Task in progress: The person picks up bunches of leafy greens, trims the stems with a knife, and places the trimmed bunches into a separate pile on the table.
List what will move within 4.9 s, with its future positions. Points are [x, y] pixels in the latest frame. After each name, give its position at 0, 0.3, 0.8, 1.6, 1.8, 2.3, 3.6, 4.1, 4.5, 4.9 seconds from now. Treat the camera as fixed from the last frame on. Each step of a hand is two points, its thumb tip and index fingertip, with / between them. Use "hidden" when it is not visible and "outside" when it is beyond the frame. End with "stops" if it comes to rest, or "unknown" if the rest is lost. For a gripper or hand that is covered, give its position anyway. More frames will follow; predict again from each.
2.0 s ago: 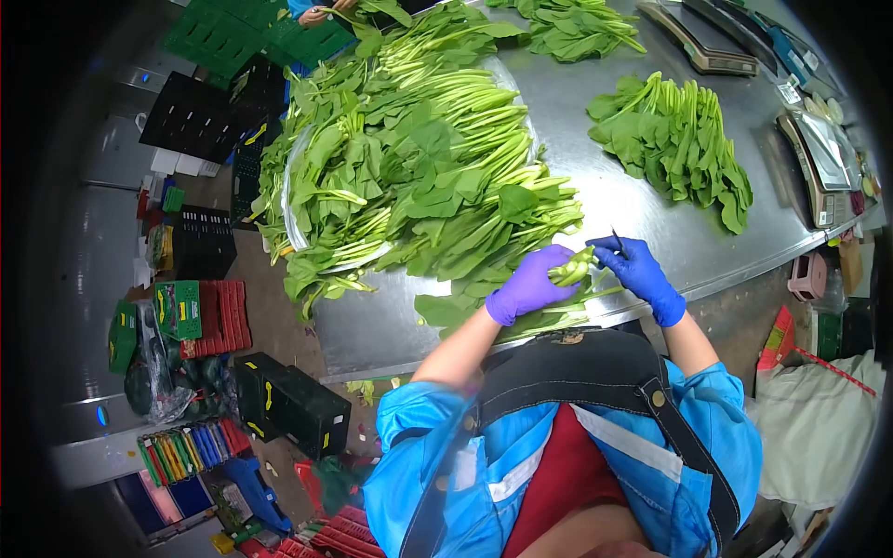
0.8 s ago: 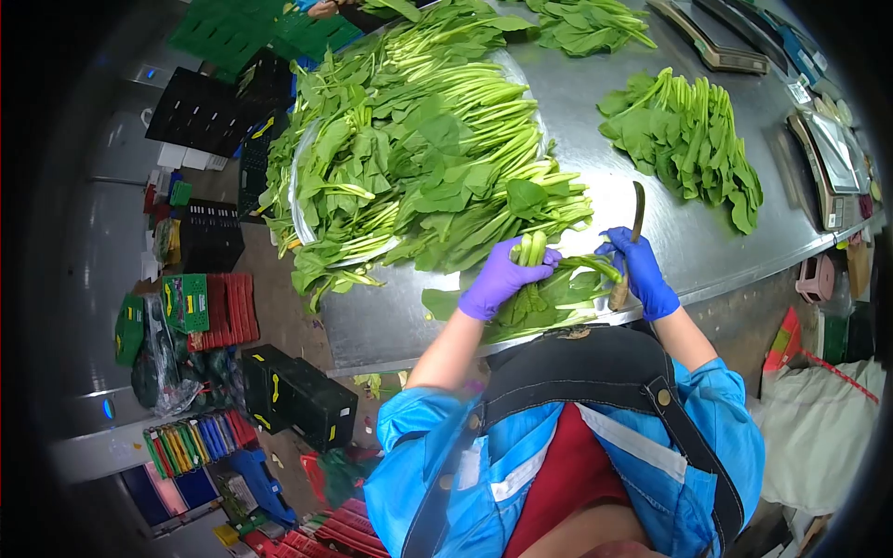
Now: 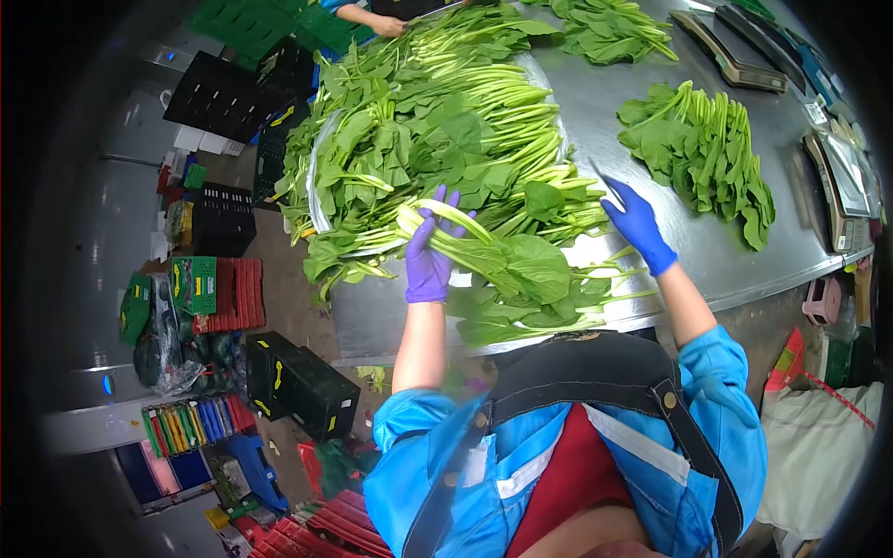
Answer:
curved trimming knife: [611, 193] [591, 181] [626, 217] [603, 261] [591, 267] [611, 252] [603, 213] [601, 245] [604, 252] [635, 238]
bunch of leafy greens: [488, 257] [430, 284] [521, 267] [529, 296] [537, 297] [517, 300] [535, 267] [533, 277] [525, 280] [493, 276]
left hand: [429, 221]/[430, 200] [404, 251]/[388, 206] [549, 264]/[552, 225] [557, 310]/[562, 262] [558, 308]/[562, 267] [525, 293]/[519, 262] [552, 281]/[551, 258] [555, 285]/[555, 249] [547, 290]/[546, 266] [508, 268]/[503, 231]
right hand: [605, 205]/[607, 182] [598, 206]/[592, 184] [605, 238]/[599, 223] [594, 269]/[586, 250] [571, 281]/[566, 258] [578, 270]/[571, 265] [597, 237]/[601, 225] [592, 246]/[584, 224] [592, 258]/[582, 240] [595, 246]/[592, 249]

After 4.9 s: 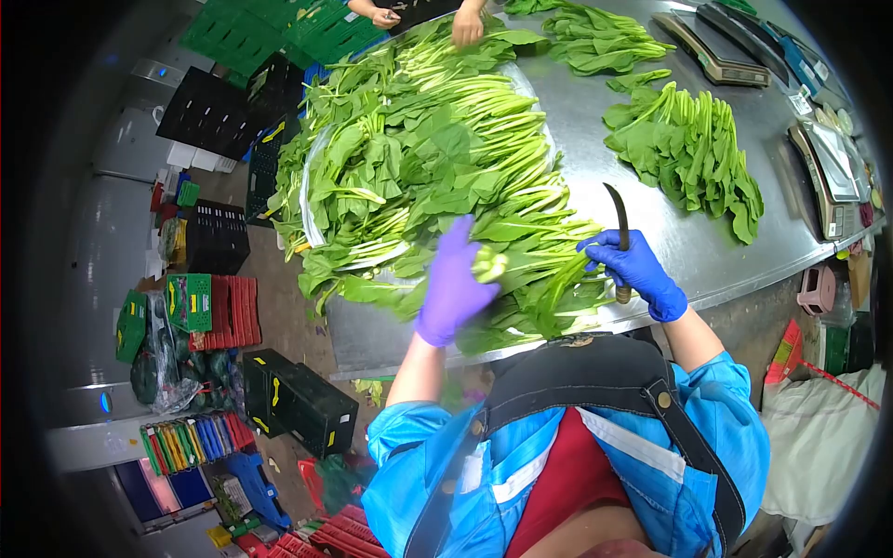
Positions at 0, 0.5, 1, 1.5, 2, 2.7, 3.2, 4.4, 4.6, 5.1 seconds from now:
curved trimming knife: [624, 237] [573, 273] [602, 235] [617, 237] [592, 252] [584, 248] [608, 225] [741, 161] [755, 154] [754, 174]
bunch of leafy greens: [486, 282] [523, 293] [428, 292] [460, 311] [518, 305] [511, 310] [504, 292] [630, 193] [721, 169] [735, 182]
left hand: [500, 273]/[494, 237] [541, 298]/[536, 276] [399, 298]/[378, 283] [479, 310]/[479, 258] [545, 307]/[552, 264] [539, 316]/[544, 289] [521, 286]/[518, 251] [553, 147]/[559, 143] [548, 191]/[562, 185] [541, 245]/[544, 233]
right hand: [585, 248]/[582, 251] [557, 287]/[559, 276] [598, 262]/[600, 249] [589, 266]/[588, 253] [572, 271]/[564, 247] [577, 257]/[564, 236] [571, 233]/[566, 230] [636, 199]/[620, 172] [720, 162]/[716, 149] [745, 177]/[756, 163]

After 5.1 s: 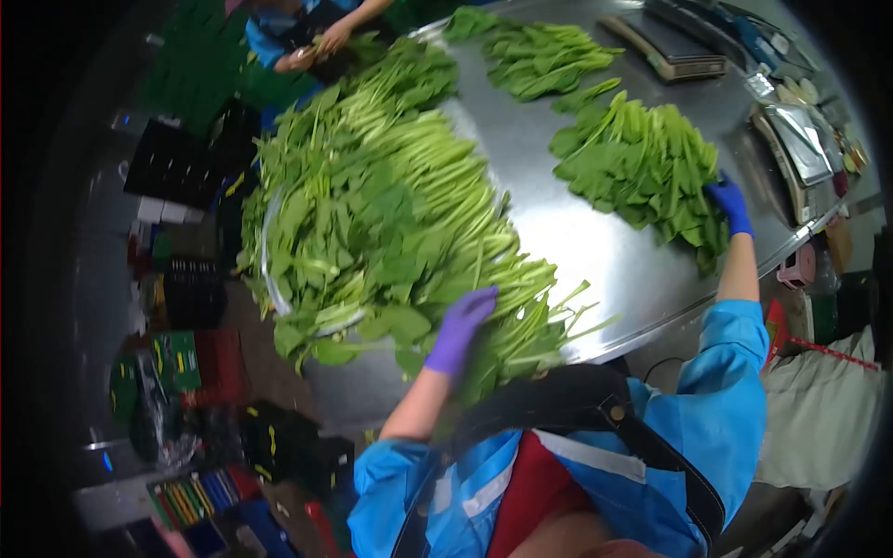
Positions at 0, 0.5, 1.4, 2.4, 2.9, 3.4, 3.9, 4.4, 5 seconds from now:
curved trimming knife: [716, 179] [592, 264] [547, 310] [545, 304] [554, 322] [535, 333] [546, 262] [566, 301] [535, 308]
bunch of leafy greens: [696, 188] [709, 209] stops
bunch of leafy greens: hidden [491, 330] [454, 370] [494, 361] [486, 366] [493, 367] [455, 366] [450, 349] [480, 344]
left hand: [491, 307]/[494, 291] [513, 320]/[513, 299] [467, 332]/[473, 321] [522, 345]/[515, 323] [515, 355]/[513, 337] [514, 361]/[507, 346] [468, 343]/[474, 335] [495, 331]/[493, 306] [521, 331]/[517, 313]
right hand: [706, 183]/[718, 166] [585, 271]/[580, 252] [542, 315]/[534, 309] [529, 326]/[523, 318] [546, 334]/[537, 316] [532, 352]/[536, 340] [554, 278]/[553, 252] [553, 318]/[542, 304] [553, 313]/[535, 282]

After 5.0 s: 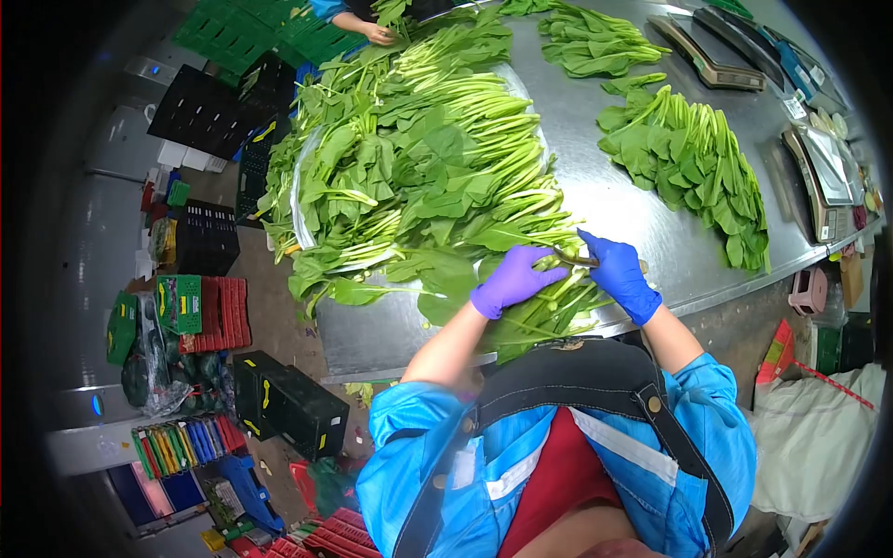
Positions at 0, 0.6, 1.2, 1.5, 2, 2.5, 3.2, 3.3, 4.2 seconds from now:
curved trimming knife: [576, 259] [588, 261] [582, 257] [587, 277] [573, 225] [604, 251] [590, 248] [582, 248] [595, 237]
bunch of leafy greens: [522, 282] [523, 279] [521, 281] [473, 263] [423, 286] [530, 283] [522, 274] [527, 278] [486, 274]
left hand: [566, 272]/[562, 257] [550, 280]/[543, 257] [558, 277]/[552, 244] [435, 234]/[434, 200] [356, 244]/[362, 208] [565, 280]/[569, 258] [552, 272]/[553, 252] [551, 274]/[553, 262] [518, 264]/[513, 244]
right hand: [593, 268]/[579, 233] [571, 274]/[564, 246] [561, 269]/[560, 250] [578, 283]/[576, 276] [578, 246]/[579, 225] [581, 262]/[580, 260] [569, 252]/[560, 233] [560, 252]/[552, 237] [587, 259]/[593, 253]

